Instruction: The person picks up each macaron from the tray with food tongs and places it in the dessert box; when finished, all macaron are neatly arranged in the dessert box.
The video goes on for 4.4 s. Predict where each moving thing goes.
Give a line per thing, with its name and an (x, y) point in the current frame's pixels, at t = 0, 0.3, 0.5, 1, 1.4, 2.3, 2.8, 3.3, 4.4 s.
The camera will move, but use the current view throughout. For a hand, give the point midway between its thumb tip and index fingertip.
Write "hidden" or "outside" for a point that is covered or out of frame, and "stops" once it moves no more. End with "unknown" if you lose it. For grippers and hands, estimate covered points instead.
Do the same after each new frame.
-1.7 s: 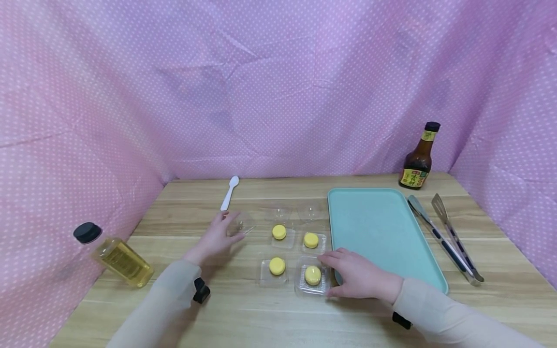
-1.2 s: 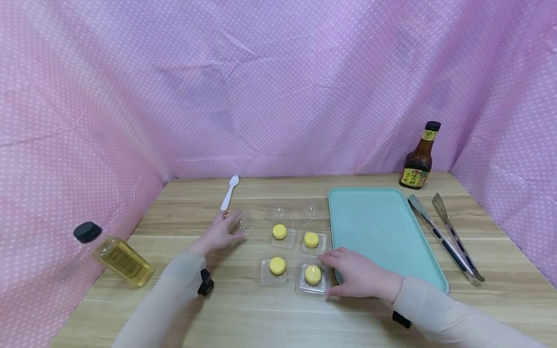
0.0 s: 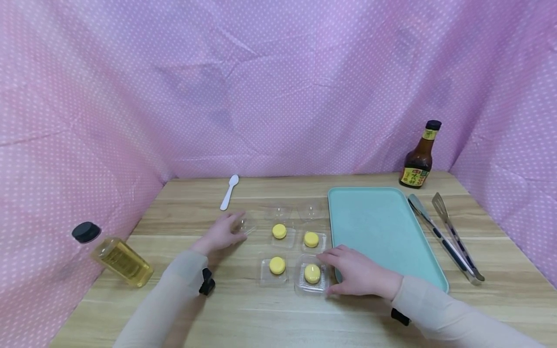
clear plastic dessert box lid: (247, 224) (248, 224) (247, 223) (253, 226) (259, 234) (272, 256) (274, 264) (274, 266) (277, 268)
left hand: (242, 225) (242, 223) (243, 223) (248, 228) (253, 238) (258, 257) (261, 267) (265, 270) (268, 270)
right hand: (320, 277) (320, 276) (321, 273) (317, 257) (301, 250) (282, 262) (279, 270) stops

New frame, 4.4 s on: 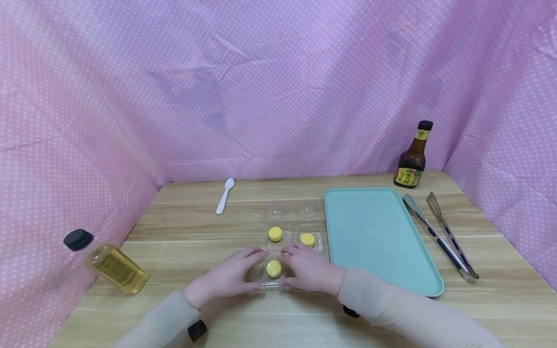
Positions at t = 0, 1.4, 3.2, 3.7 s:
left hand: (264, 273) (263, 275) (255, 216) (262, 210)

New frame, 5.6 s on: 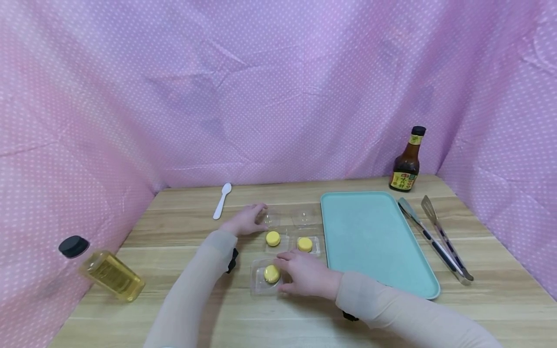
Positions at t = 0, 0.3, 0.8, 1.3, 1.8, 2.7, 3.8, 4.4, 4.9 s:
clear plastic dessert box lid: (271, 217) (269, 217) (264, 214) (263, 211) (264, 213) (276, 228) (275, 234) stops
left hand: (266, 219) (264, 218) (260, 214) (258, 210) (260, 213) (270, 230) (271, 238) (272, 241) (272, 242)

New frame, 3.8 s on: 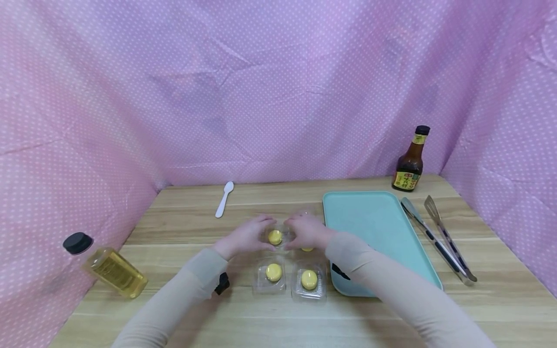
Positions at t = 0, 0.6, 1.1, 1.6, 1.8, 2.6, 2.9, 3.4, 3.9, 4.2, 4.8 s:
right hand: (281, 238) (282, 240) (286, 249) (286, 250) (287, 250) (287, 233) (298, 221) (307, 218) (308, 214) (304, 215) (302, 217)

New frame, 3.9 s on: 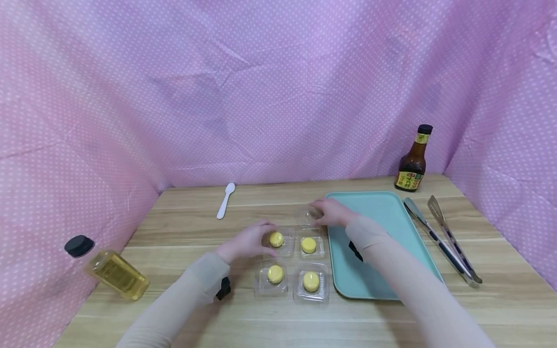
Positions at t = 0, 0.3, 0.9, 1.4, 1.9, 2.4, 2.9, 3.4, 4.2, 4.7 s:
clear plastic dessert box lid: (308, 216) (308, 214) (308, 215) (307, 215) (308, 213) (307, 210) (306, 211) (303, 217) (308, 235) (308, 240)
left hand: (276, 244) (275, 244) (276, 244) (276, 245) (277, 245) (274, 236) (278, 222) (290, 219) (303, 235) (304, 243)
right hand: (309, 215) (306, 216) (304, 218) (303, 219) (304, 213) (305, 208) (304, 212) (307, 220) (311, 241) (311, 245)

